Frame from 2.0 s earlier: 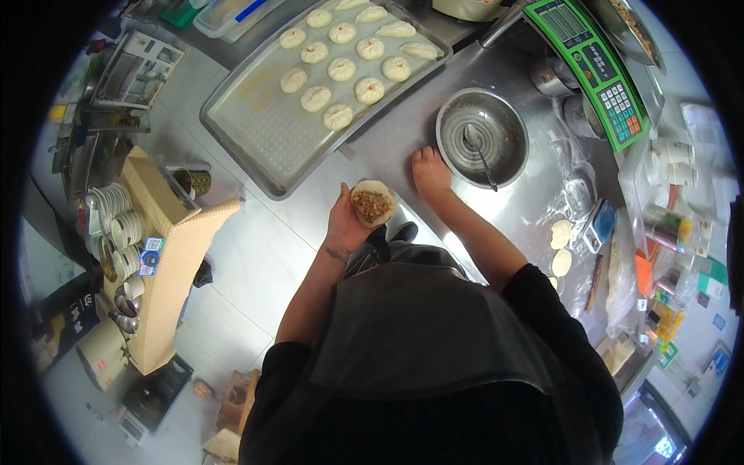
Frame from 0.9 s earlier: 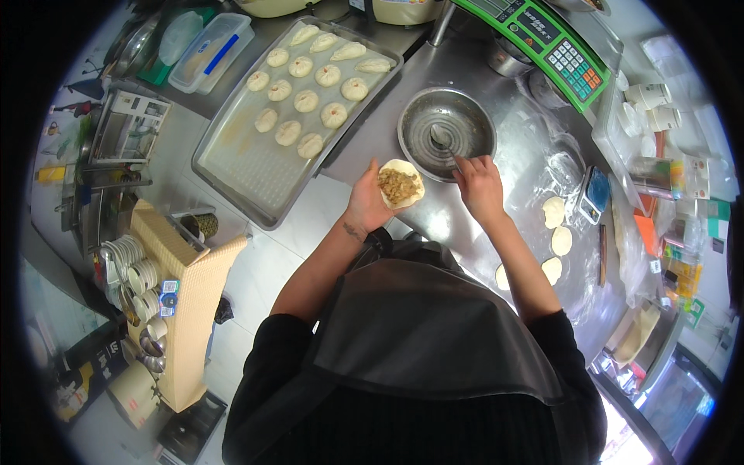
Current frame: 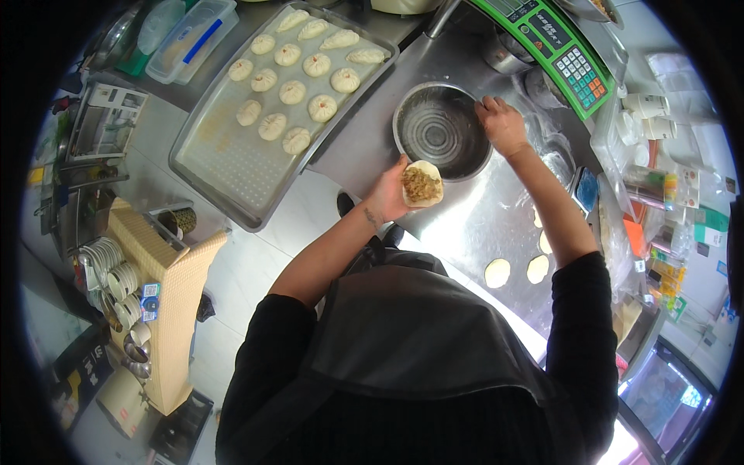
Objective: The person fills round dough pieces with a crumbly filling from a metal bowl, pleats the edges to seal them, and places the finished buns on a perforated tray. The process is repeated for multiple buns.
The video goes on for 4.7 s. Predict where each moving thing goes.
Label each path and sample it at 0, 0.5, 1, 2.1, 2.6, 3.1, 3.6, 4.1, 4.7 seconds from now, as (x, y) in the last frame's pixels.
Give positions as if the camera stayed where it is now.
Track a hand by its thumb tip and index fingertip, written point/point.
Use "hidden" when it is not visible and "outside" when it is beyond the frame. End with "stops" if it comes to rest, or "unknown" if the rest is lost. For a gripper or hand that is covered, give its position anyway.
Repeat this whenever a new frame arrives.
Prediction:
filled dough bun: (422, 184) (427, 186) (424, 186) (415, 169) (411, 164) (374, 166) (362, 175) (420, 195) (454, 214)
metal spoon: (471, 106) (485, 128) (461, 167) (444, 161) (458, 157) (435, 149) (425, 147) (415, 129) (415, 129)
left hand: (403, 154)/(434, 167) (409, 156)/(440, 169) (406, 155)/(437, 169) (385, 141)/(424, 148) (379, 136)/(419, 142) (340, 142)/(380, 144) (329, 154)/(366, 153) (411, 189)/(421, 169) (465, 222)/(460, 192)
right hand: (483, 116)/(481, 112) (501, 138)/(498, 138) (482, 168)/(478, 167) (477, 192)/(475, 183) (491, 189)/(489, 180) (456, 154)/(456, 151) (454, 162)/(451, 158) (442, 181)/(436, 179) (477, 212)/(471, 207)

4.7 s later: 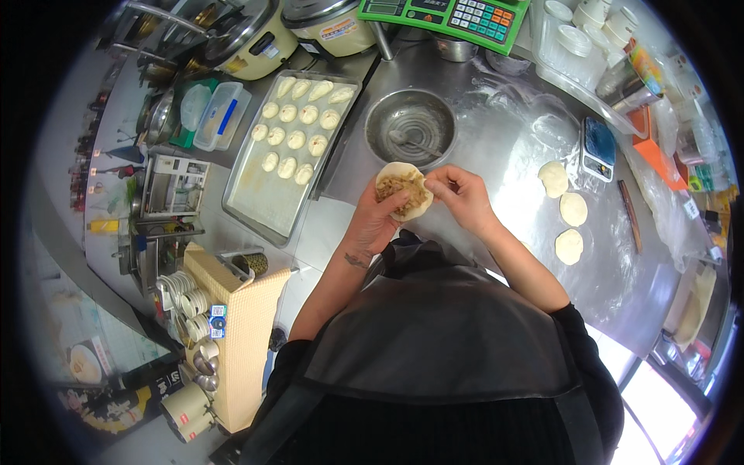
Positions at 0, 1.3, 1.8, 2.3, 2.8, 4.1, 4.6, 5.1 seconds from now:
filled dough bun: (403, 191) (357, 172) (351, 171) (346, 165) (350, 171) (343, 153) stops
left hand: (405, 192)/(404, 170) (353, 156)/(367, 155) (354, 159)/(365, 158) (343, 149)/(357, 149) (356, 160)/(366, 162) (334, 144)/(347, 141) (345, 146)/(349, 143) (350, 154)/(357, 149)
right hand: (429, 184)/(427, 182) (371, 152)/(370, 147) (362, 151)/(358, 143) (356, 146)/(355, 141) (352, 148)/(354, 146) (357, 146)/(358, 144) (356, 149)/(357, 144) (351, 147)/(350, 140)

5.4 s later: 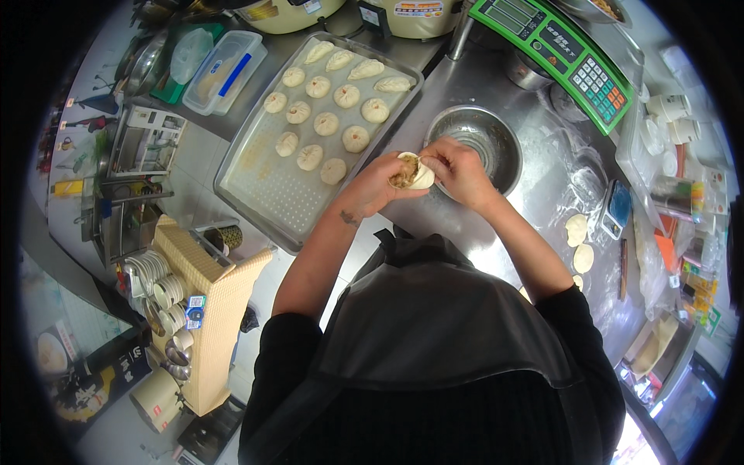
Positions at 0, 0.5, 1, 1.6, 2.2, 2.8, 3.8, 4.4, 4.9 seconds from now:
left hand: (408, 162)/(422, 158) (410, 166)/(422, 166) (410, 165)/(420, 167) (409, 162)/(416, 159) (396, 153)/(411, 152) (410, 162)/(419, 157) (404, 160)/(413, 152) (411, 158)/(418, 149) (370, 136)/(420, 152)

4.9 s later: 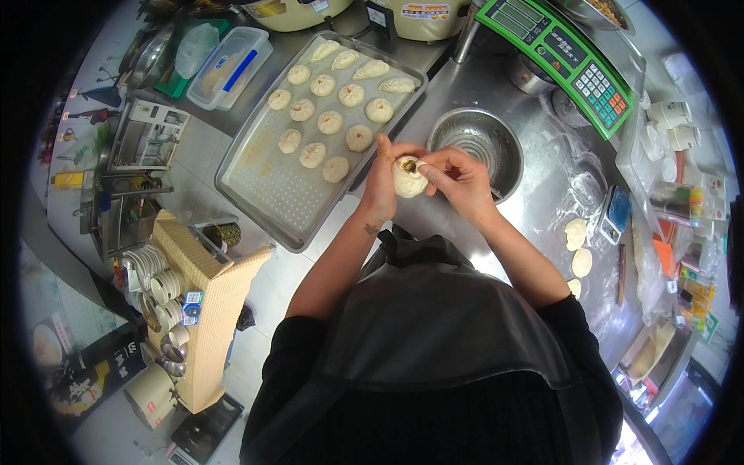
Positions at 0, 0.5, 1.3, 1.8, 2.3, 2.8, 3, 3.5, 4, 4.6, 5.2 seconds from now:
left hand: (374, 134)/(424, 152) (364, 140)/(422, 158) (376, 130)/(422, 162) (395, 124)/(431, 170) (393, 125)/(430, 167) (388, 123)/(430, 170) (375, 130)/(423, 160) (375, 135)/(427, 165) (373, 135)/(426, 156) (376, 135)/(426, 151) (365, 137)/(425, 149)

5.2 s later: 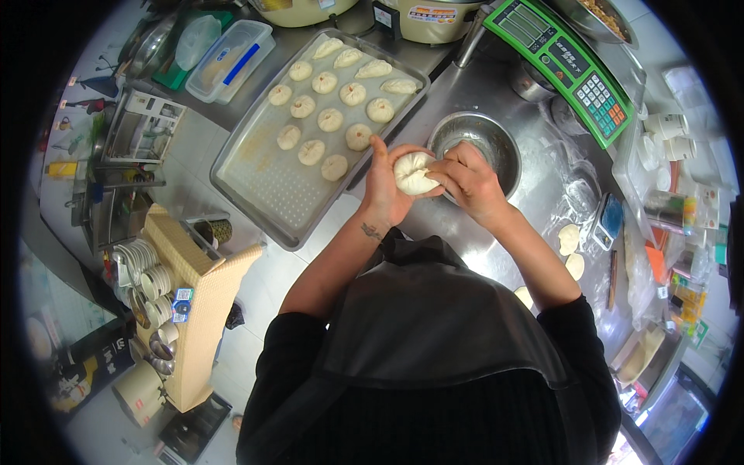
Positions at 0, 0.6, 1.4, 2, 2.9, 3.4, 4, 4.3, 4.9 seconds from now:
filled dough bun: (415, 173) (414, 176) (398, 222) (397, 252) (354, 202) (345, 185) (359, 190) (369, 181) (396, 169)
left hand: (369, 136)/(427, 151) (367, 137)/(427, 152) (348, 193)/(403, 199) (349, 232)/(401, 230) (318, 176)/(365, 184) (313, 156)/(358, 170) (326, 158)/(371, 176) (334, 147)/(382, 164) (356, 125)/(415, 149)
right hand: (434, 179)/(432, 164) (429, 185)/(427, 169) (521, 171)/(518, 160) (478, 157)/(476, 145) (388, 157)/(396, 143) (482, 138)/(482, 133) (482, 134)/(482, 126) (477, 132)/(475, 119) (412, 180)/(406, 163)

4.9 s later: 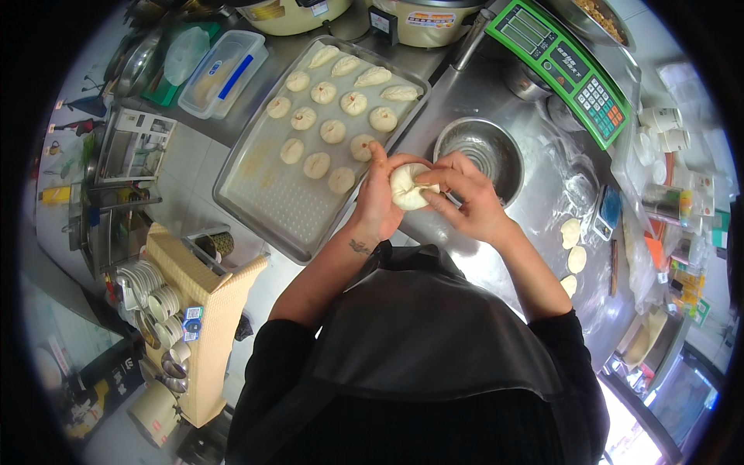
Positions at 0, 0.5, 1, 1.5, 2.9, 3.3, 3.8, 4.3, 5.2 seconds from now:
filled dough bun: (413, 186) (396, 185) (342, 176) (270, 144) (264, 137) stops
left hand: (367, 141)/(427, 162) (347, 145)/(410, 157) (296, 155)/(348, 150) (240, 137)/(277, 138) (243, 155)/(256, 157) (268, 179)/(276, 179) (273, 156)/(289, 153) (271, 154)/(291, 151) (444, 167)/(438, 170)
right hand: (429, 196)/(423, 180) (412, 200)/(416, 174) (358, 197)/(339, 143) (283, 156)/(262, 125) (326, 109)/(313, 92) (429, 121)/(422, 108) (314, 146)/(302, 129) (306, 151)/(297, 134) (503, 180)/(503, 180)

